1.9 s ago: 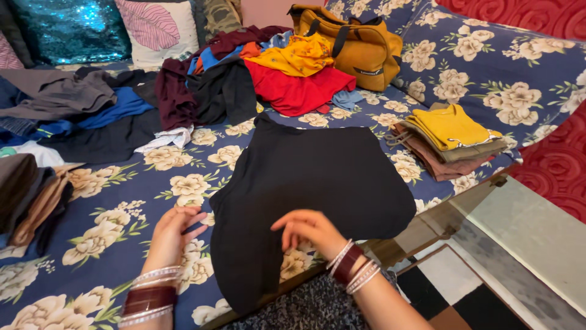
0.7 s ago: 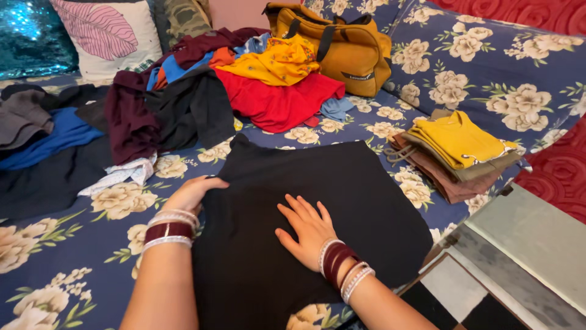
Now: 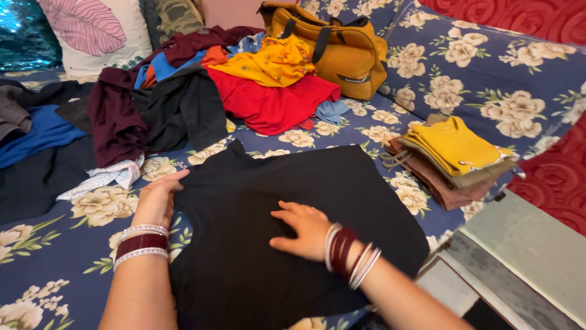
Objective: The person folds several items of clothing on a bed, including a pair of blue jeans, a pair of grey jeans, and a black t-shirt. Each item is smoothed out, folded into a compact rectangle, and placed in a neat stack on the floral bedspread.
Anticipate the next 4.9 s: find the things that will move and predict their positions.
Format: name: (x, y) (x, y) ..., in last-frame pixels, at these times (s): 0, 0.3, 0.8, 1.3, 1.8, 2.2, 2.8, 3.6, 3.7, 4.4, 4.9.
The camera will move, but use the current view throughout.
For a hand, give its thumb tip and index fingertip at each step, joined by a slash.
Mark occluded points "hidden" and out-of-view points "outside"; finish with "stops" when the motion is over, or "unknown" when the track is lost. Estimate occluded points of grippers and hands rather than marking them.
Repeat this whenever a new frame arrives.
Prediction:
black t-shirt: (295, 229) (289, 230) (294, 225) (291, 224) (293, 234) (288, 227) (295, 229) (311, 232) (313, 232) (323, 241) (324, 249)
left hand: (180, 185)/(185, 173) (197, 184)/(200, 172) (191, 176)/(184, 153) (186, 185)/(177, 170) (180, 185)/(167, 175) (183, 173)/(167, 166) (257, 194)/(231, 171) (227, 250)/(194, 235) (222, 262)/(192, 249) (177, 299)/(171, 305) (186, 322)/(176, 329)
right hand: (272, 236)/(274, 213) (244, 164)/(255, 155) (238, 136)/(242, 122) (204, 160)/(210, 146) (348, 159)/(358, 143) (312, 178)/(308, 158) (326, 167)/(334, 148) (413, 236)/(428, 223) (416, 243)/(433, 237) (437, 254)/(431, 262) (450, 260)/(448, 263)

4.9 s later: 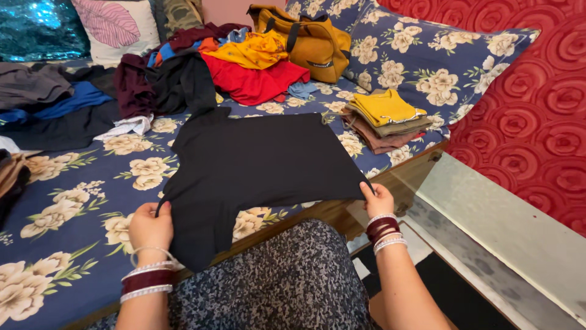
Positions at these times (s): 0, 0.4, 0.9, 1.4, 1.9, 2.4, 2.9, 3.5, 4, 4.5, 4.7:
black t-shirt: (261, 161) (258, 166) (261, 165) (256, 167) (256, 159) (259, 163) (259, 166) (261, 156) (252, 148) stops
left hand: (167, 203)/(161, 210) (166, 220)/(150, 222) (164, 189)/(153, 196) (157, 189)/(157, 194) (211, 194)/(199, 177) (245, 216)/(226, 192) (230, 228)/(230, 198) (174, 202)/(179, 193) (172, 142)/(163, 135) (185, 132)/(178, 122) (172, 133)/(159, 131)
right hand: (362, 184)/(363, 189) (358, 195)/(366, 195) (229, 203)/(230, 180) (184, 279)/(173, 236) (247, 203)/(247, 201) (344, 199)/(350, 200) (350, 186)/(351, 187) (369, 177)/(363, 165) (345, 141)/(350, 143) (333, 144)/(337, 149) (332, 145)/(336, 150)

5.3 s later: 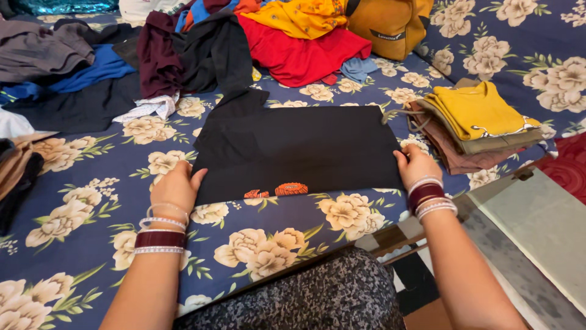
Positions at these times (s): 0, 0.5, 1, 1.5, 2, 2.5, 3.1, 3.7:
black t-shirt: (297, 149) (300, 147) (300, 147) (302, 151) (303, 185) (301, 183) (303, 183) (304, 179)
left hand: (204, 170)/(188, 172) (261, 189)/(245, 160) (263, 199)/(242, 168) (203, 199)/(215, 173) (185, 266)/(202, 226) (220, 198)/(212, 177) (223, 202)/(212, 181) (222, 205)/(205, 183)
right hand: (396, 153)/(406, 154) (328, 174)/(332, 156) (389, 174)/(407, 150) (397, 184)/(375, 166) (425, 223)/(398, 200) (263, 171)/(267, 165) (264, 164)/(273, 166) (222, 203)/(214, 181)

